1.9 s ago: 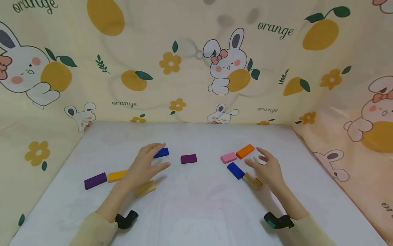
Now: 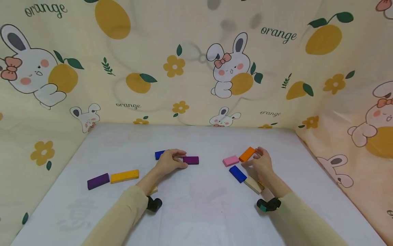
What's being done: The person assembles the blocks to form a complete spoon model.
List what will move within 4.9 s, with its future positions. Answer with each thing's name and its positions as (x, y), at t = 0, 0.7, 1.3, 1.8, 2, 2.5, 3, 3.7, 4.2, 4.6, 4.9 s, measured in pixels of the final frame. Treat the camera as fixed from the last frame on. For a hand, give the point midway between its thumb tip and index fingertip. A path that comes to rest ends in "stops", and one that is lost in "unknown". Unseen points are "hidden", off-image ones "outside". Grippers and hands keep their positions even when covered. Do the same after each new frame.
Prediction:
short magenta-purple block: (191, 161) (191, 160) (191, 160) (191, 160) (191, 161) (196, 168) (195, 165) (197, 166) stops
orange block: (247, 154) (246, 155) (250, 153) (234, 159) (226, 168) (213, 179) (204, 185) (202, 184) stops
left hand: (190, 159) (190, 159) (191, 159) (191, 160) (191, 161) (196, 166) (193, 162) (196, 163) stops
right hand: (254, 154) (253, 154) (258, 152) (241, 158) (233, 167) (219, 178) (209, 183) (208, 183) stops

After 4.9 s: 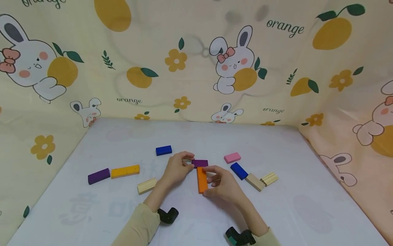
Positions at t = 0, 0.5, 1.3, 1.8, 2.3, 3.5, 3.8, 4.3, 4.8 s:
blue block: (239, 171) (239, 171) (239, 171) (239, 171) (239, 172) (238, 174) (238, 173) (225, 178) (213, 195)
left hand: (198, 161) (198, 160) (207, 176) stops
right hand: (206, 180) (206, 180) (242, 167) (245, 167) (244, 170) (242, 172) (242, 171) (231, 175) (220, 192)

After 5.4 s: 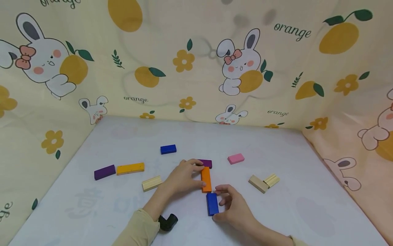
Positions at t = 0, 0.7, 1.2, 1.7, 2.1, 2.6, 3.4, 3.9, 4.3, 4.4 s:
right hand: (217, 202) (215, 199) (214, 199) (213, 199) (213, 200) (213, 200) (246, 183) (266, 180) (263, 181) (263, 182)

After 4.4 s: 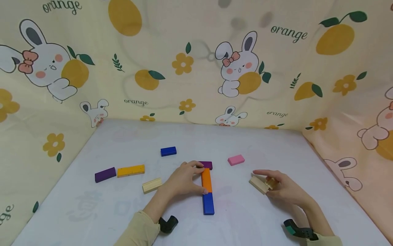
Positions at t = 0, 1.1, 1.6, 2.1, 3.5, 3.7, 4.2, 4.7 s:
plain wooden block: (259, 184) (261, 185) (255, 184) (243, 184) (227, 226) (225, 226) stops
right hand: (263, 182) (264, 182) (258, 180) (246, 180) (229, 220) (227, 221) stops

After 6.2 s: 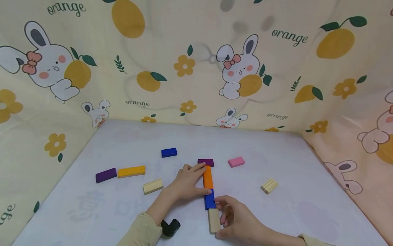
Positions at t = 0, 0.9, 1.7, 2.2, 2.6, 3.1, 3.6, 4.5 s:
right hand: (218, 216) (216, 215) (215, 215) (216, 209) (218, 187) (214, 187) stops

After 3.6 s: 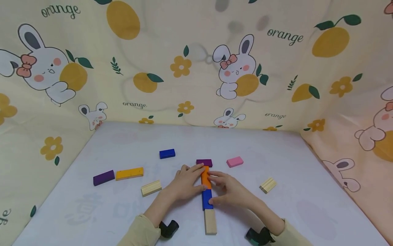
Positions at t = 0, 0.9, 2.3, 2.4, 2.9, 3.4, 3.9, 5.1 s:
long yellow block: (130, 174) (130, 174) (130, 174) (130, 174) (130, 173) (130, 174) (130, 173) (130, 165)
left hand: (210, 177) (208, 173) (126, 174) (127, 175) (126, 175) (126, 176) (126, 176) (126, 169)

